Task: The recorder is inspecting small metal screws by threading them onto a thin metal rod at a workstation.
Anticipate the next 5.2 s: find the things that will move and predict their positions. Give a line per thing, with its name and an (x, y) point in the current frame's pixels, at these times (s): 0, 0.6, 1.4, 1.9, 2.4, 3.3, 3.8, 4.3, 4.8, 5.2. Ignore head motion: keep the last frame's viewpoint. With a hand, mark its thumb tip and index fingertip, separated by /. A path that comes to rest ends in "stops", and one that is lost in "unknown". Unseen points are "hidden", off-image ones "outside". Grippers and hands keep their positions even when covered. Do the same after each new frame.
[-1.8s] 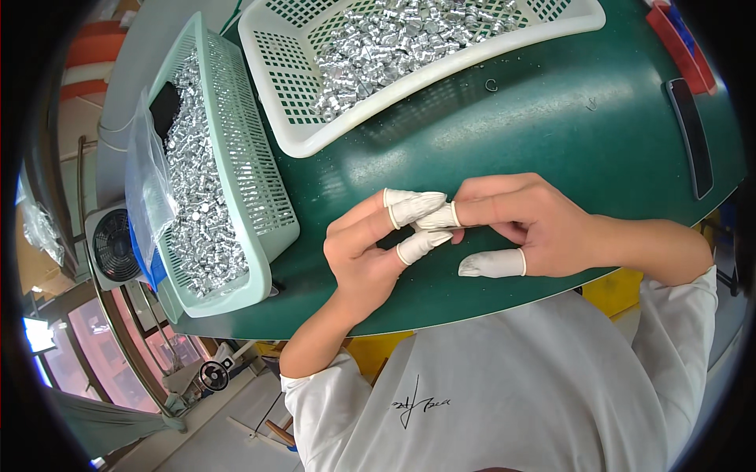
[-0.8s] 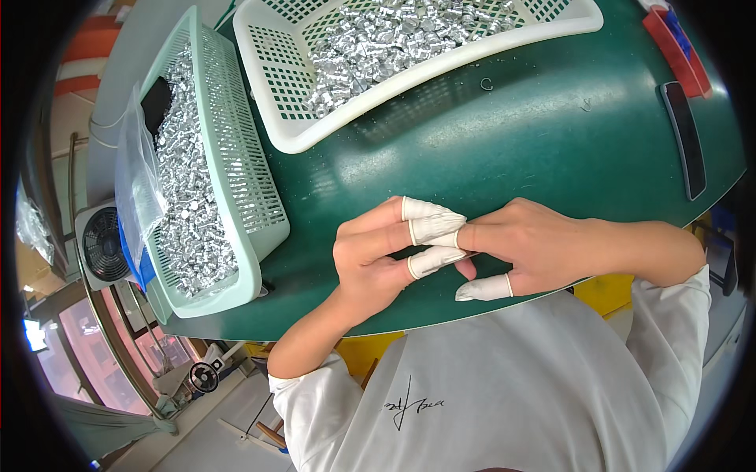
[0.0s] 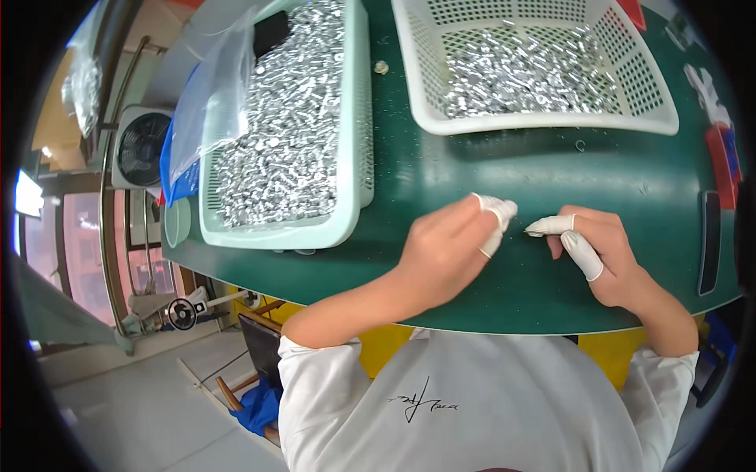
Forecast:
thin metal rod: hidden (522, 234) (517, 212) (512, 227) (526, 236) (525, 253) (525, 259) (529, 240) (559, 160) (551, 163)
small silver metal screw: hidden hidden (269, 225) (481, 212) (497, 227) (506, 248) (508, 263) (514, 234) (461, 174) (468, 170)
left hand: (494, 227)/(503, 211) (332, 195)/(338, 169) (304, 213)/(283, 213) (477, 224)/(473, 190) (490, 247)/(491, 208) (512, 265)/(514, 227) (511, 267)/(519, 238) (511, 245)/(517, 220) (463, 189)/(461, 159) (466, 181)/(473, 171)
right hand: (558, 243)/(535, 236) (552, 244)/(542, 234) (562, 222)/(542, 210) (550, 238)/(537, 223) (557, 240)/(550, 225) (559, 254)/(552, 241) (546, 261)/(542, 252) (558, 249)/(553, 238) (588, 177)/(582, 166) (579, 184)/(570, 172)

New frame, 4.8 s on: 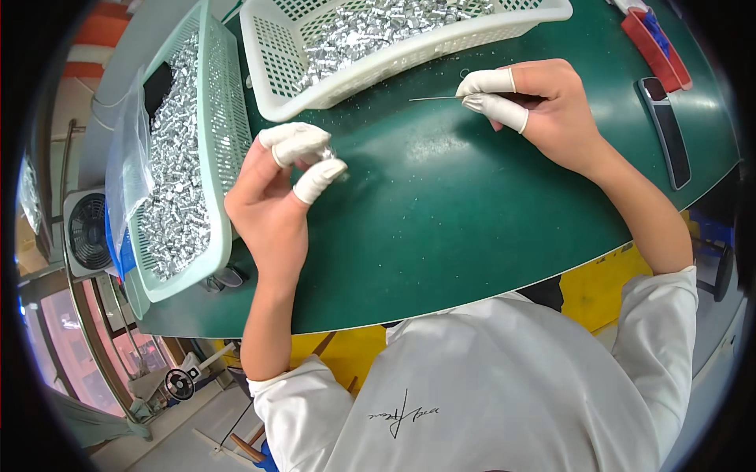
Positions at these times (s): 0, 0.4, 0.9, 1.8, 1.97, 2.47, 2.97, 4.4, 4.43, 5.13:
thin metal rod: (435, 98) (428, 105) (416, 143) (431, 189) (431, 192) (433, 205) (431, 215) (436, 207) (437, 207) (434, 219)
small silver metal screw: (327, 155) (336, 147) (347, 139) (387, 193) (385, 196) (411, 210) (405, 218) (420, 219) (419, 218) (443, 226)
left hand: (336, 170)/(322, 140) (348, 162)/(348, 147) (345, 149)/(339, 130) (393, 215)/(363, 190) (394, 219)/(359, 197) (414, 231)/(394, 209) (410, 224)/(392, 193) (421, 227)/(414, 197) (422, 226)/(415, 196) (433, 236)/(433, 204)
right hand: (477, 102)/(464, 93) (471, 114)/(453, 105) (467, 142)/(442, 137) (484, 176)/(469, 172) (483, 178)/(468, 174) (469, 195)/(456, 192) (471, 205)/(458, 196) (469, 193)/(460, 180) (469, 202)/(458, 186) (468, 213)/(463, 202)

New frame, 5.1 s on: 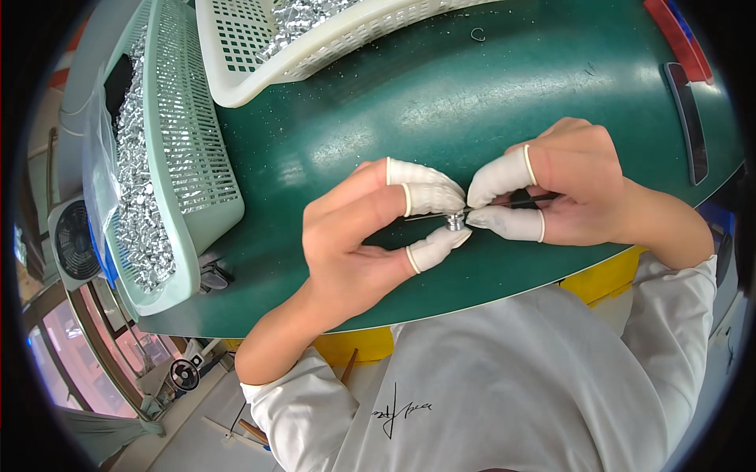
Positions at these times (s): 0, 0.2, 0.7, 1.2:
thin metal rod: (446, 214) (459, 204) (469, 218) (444, 227)
small silver metal screw: (456, 221) (440, 215) (452, 233) (456, 232)
left hand: (443, 230)/(446, 195) (435, 232)/(433, 194) (435, 227)/(440, 209) (440, 231)/(439, 209)
right hand: (486, 205)/(483, 194) (493, 192)/(496, 194) (497, 205)/(498, 208) (487, 207)/(488, 206)

